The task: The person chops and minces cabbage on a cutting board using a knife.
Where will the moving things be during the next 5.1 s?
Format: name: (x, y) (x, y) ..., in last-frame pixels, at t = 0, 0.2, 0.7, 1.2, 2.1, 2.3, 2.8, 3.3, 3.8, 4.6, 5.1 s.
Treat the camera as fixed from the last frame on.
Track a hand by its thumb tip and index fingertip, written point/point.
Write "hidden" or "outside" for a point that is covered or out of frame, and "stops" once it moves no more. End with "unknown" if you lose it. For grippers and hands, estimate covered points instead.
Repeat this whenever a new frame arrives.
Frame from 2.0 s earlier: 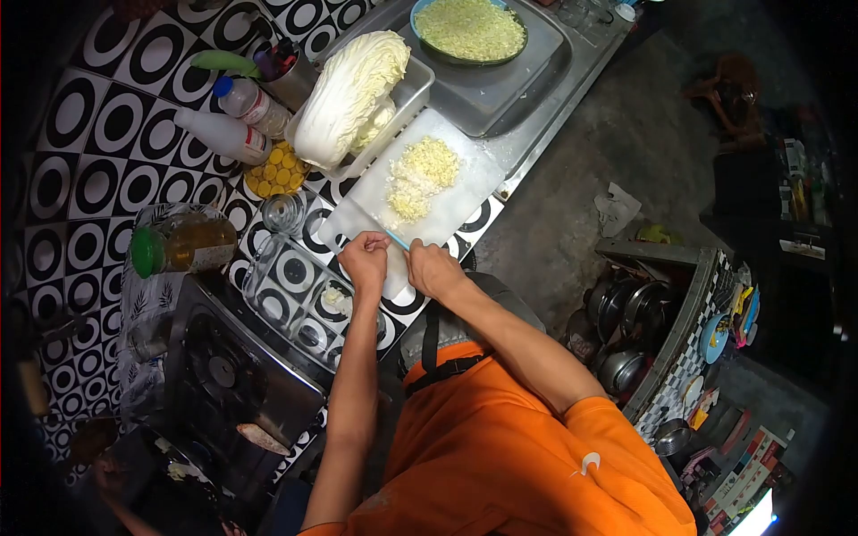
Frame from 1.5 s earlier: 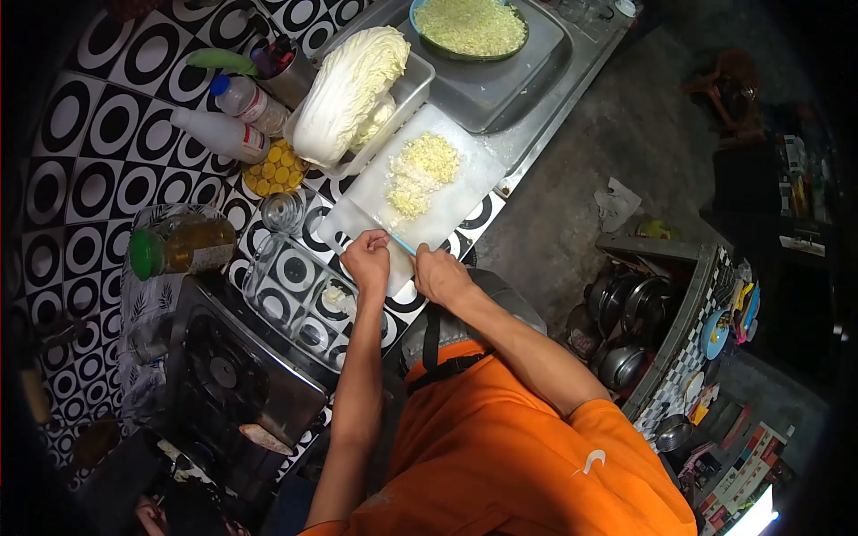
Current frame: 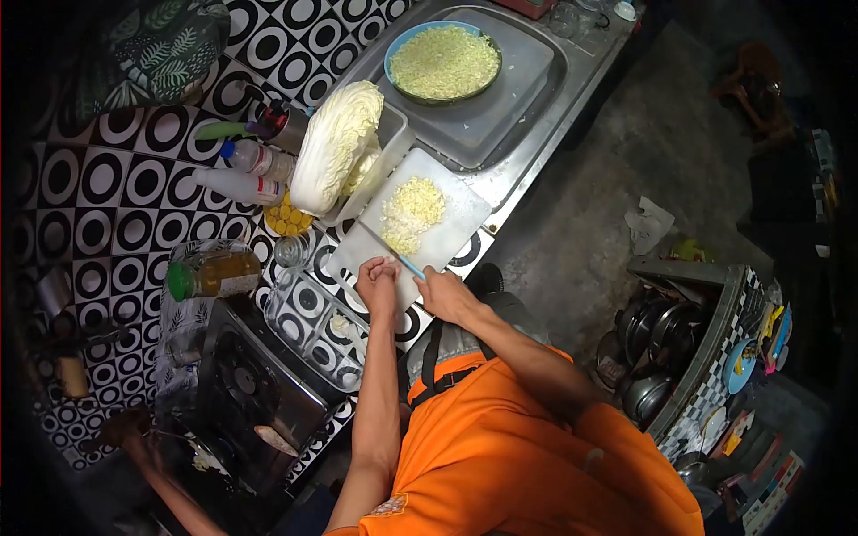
knife with blue handle: (399, 256) (408, 283) (406, 265) (409, 275) (398, 274) (397, 272) (387, 268) (385, 271) (392, 274) (389, 273) (385, 271)
small pale cabbage leaf piece: (342, 324) (342, 324) (339, 325) (337, 326) (374, 261) (375, 261) (382, 268) (383, 272) (383, 271) (381, 271) hidden
left hand: (386, 268)/(380, 260) (365, 283)/(357, 275) (352, 326)/(332, 328) (332, 324)/(328, 321) (377, 268)/(371, 253) (375, 265)/(373, 257) (377, 274)/(377, 268) stops
right hand: (418, 280)/(430, 283) (434, 299)/(443, 296) (429, 283)/(440, 290) (436, 297)/(448, 303) (417, 304)/(430, 311) (416, 299)/(431, 308) (401, 292)/(417, 297) (401, 297)/(417, 307) (409, 299)/(425, 307) (406, 297)/(423, 304) (401, 291)/(418, 298)

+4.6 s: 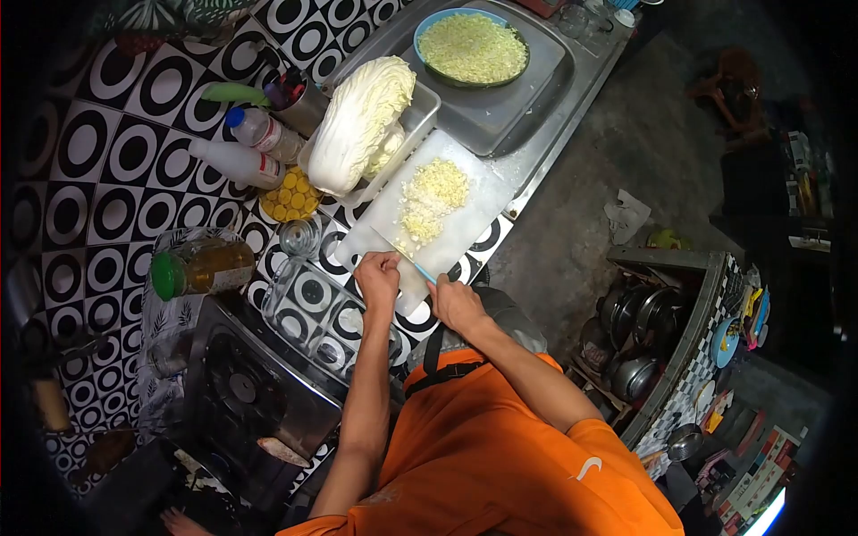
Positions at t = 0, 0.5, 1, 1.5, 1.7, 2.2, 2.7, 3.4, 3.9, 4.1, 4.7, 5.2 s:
knife with blue handle: (409, 260) (405, 257) (411, 250) (424, 248) (415, 252) (421, 270) (424, 262) (413, 268) (409, 271) (409, 271) (413, 263) (429, 263)
white cabbage stalk piece: (350, 320) (350, 320) (350, 320) (350, 318) (351, 320) (347, 310) (356, 265) (390, 259) (395, 261) (398, 263) stops
left hand: (395, 259)/(393, 253) (397, 259)/(393, 255) (390, 255)/(387, 241) (354, 317)/(346, 316) (370, 323)/(349, 319) (354, 316)/(339, 306) (363, 273)/(353, 264) (393, 259)/(386, 250) (390, 262)/(385, 254) (392, 264)/(387, 254) (389, 264)/(383, 259) (399, 264)/(392, 267)
right hand: (430, 284)/(445, 292) (424, 278)/(439, 285) (430, 271)/(443, 278) (444, 277)/(457, 283) (437, 281)/(449, 291) (444, 296)/(454, 301) (446, 290)/(456, 302) (441, 298)/(455, 304) (434, 298)/(450, 304) (434, 298)/(450, 304) (437, 286)/(449, 291) (454, 286)/(463, 294)

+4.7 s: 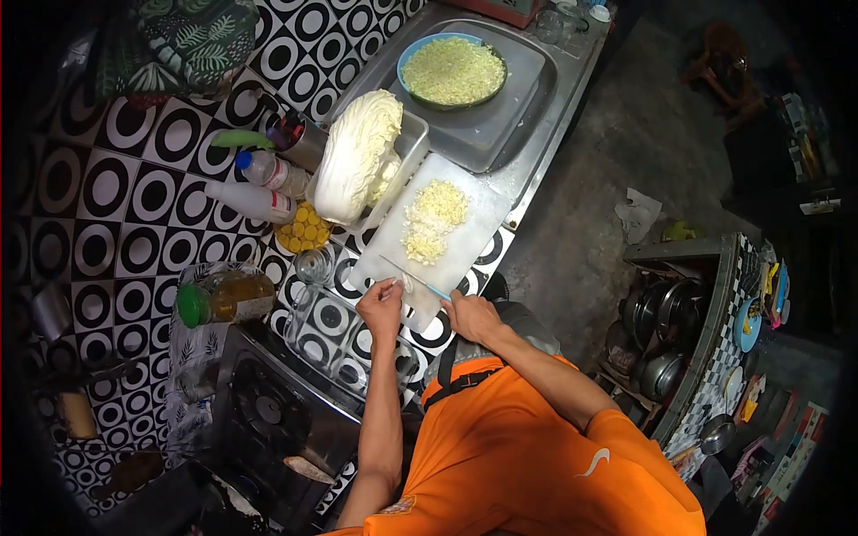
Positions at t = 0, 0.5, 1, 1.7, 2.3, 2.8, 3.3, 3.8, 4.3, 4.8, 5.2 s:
knife with blue handle: (421, 281) (436, 280) (453, 279) (459, 290) (452, 291) (450, 291) (432, 280) (433, 285) (437, 289) stops
white cabbage stalk piece: (405, 284) (411, 287) (392, 272) (382, 259) stops
left hand: (398, 284)/(392, 280) (408, 284)/(402, 288) (406, 275)/(385, 272) (425, 284)/(420, 278) (417, 285)/(409, 277) (419, 275)/(418, 274) (417, 278)/(418, 276) (418, 281)/(415, 278) (419, 281)/(416, 278) (419, 283)/(418, 278) (413, 286)/(409, 281)
right hand: (446, 301)/(459, 305) (460, 300)/(471, 306) (481, 303)/(489, 310) (488, 306)/(498, 313) (479, 313)/(489, 321) (474, 315)/(488, 321) (453, 302)/(469, 309) (455, 308)/(470, 314) stops

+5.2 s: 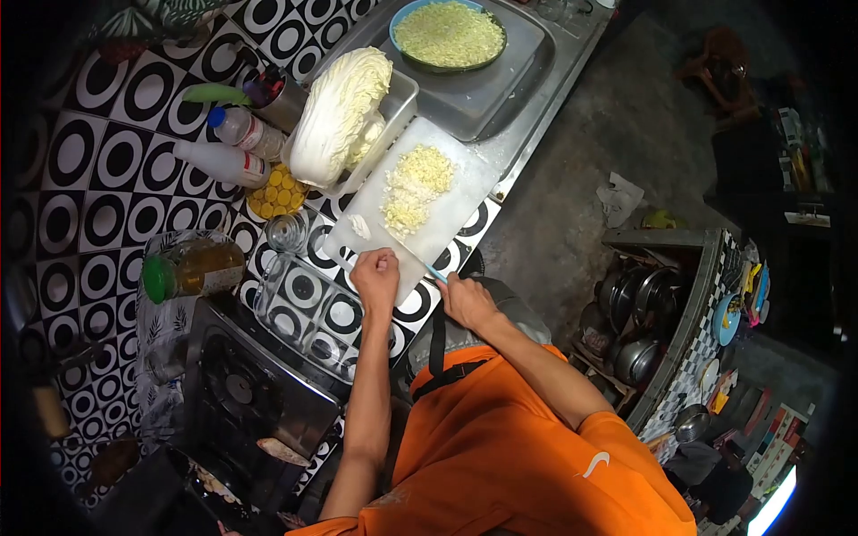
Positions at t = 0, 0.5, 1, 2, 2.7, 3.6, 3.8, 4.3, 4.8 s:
small white cabbage strip: hidden (378, 284) (377, 323) (396, 253) (394, 253) (391, 251) (391, 254) (392, 258) (395, 247)
left hand: (392, 256)/(388, 250) (387, 281)/(377, 273) (382, 326)/(375, 318) (397, 253)/(393, 246) (394, 255)/(390, 254) (394, 258)/(392, 251) (394, 259)/(390, 254) (395, 260)/(389, 254) (394, 251)/(392, 244)
right hand: (440, 284)/(454, 288) (457, 293)/(470, 299) (450, 301)/(466, 305) (454, 294)/(469, 300) (456, 287)/(472, 289) (458, 258)/(473, 253) (459, 261)/(478, 258) (457, 283)/(474, 286) (450, 304)/(464, 311)

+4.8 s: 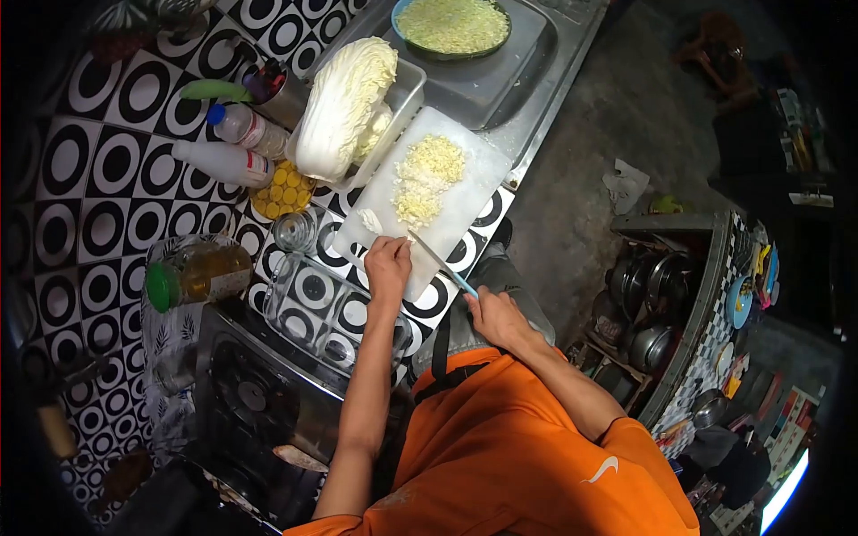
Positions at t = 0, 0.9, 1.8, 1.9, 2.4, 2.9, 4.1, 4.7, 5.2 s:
knife with blue handle: (444, 265) (431, 258) (428, 260) (429, 260) (438, 255) (427, 248) (424, 250) (409, 241) (408, 241)
white cabbage stalk piece: (370, 221) (370, 221) (370, 221) (370, 221) (368, 218) (403, 239) (404, 242) (404, 246) (402, 251)
left hand: (408, 245)/(405, 238) (406, 249)/(404, 243) (402, 245)/(403, 242) (403, 248)/(402, 242) (379, 223)/(364, 211) (403, 247)/(402, 237) (403, 244)/(402, 238) (404, 246)/(401, 243) (401, 254)/(399, 246)
right hand: (469, 297)/(483, 303) (450, 282)/(466, 289) (450, 286)/(464, 292) (450, 286)/(464, 291) (460, 279)/(475, 282) (446, 276)/(462, 283) (445, 276)/(460, 283) (432, 265)/(447, 271) (433, 265)/(448, 274)

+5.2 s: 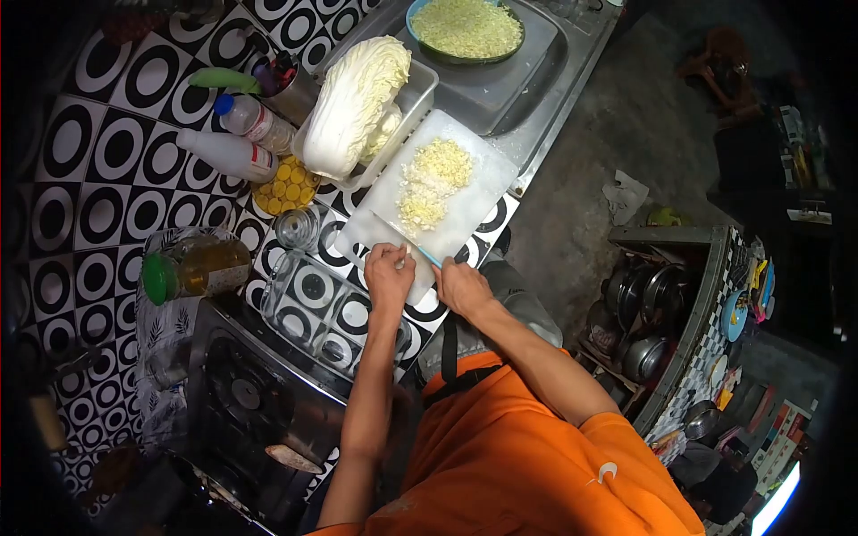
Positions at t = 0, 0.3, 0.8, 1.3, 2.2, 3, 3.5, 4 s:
white cabbage stalk piece: (405, 253) (404, 247) (406, 249) (404, 251) (403, 247) (402, 248) (398, 246) (389, 242)
left hand: (404, 256)/(402, 248) (405, 257)/(406, 246) (403, 253)/(403, 245) (403, 254)/(399, 249) (400, 251)/(398, 246) (401, 252)/(398, 245) (392, 249)/(389, 241) (381, 245)/(379, 236)

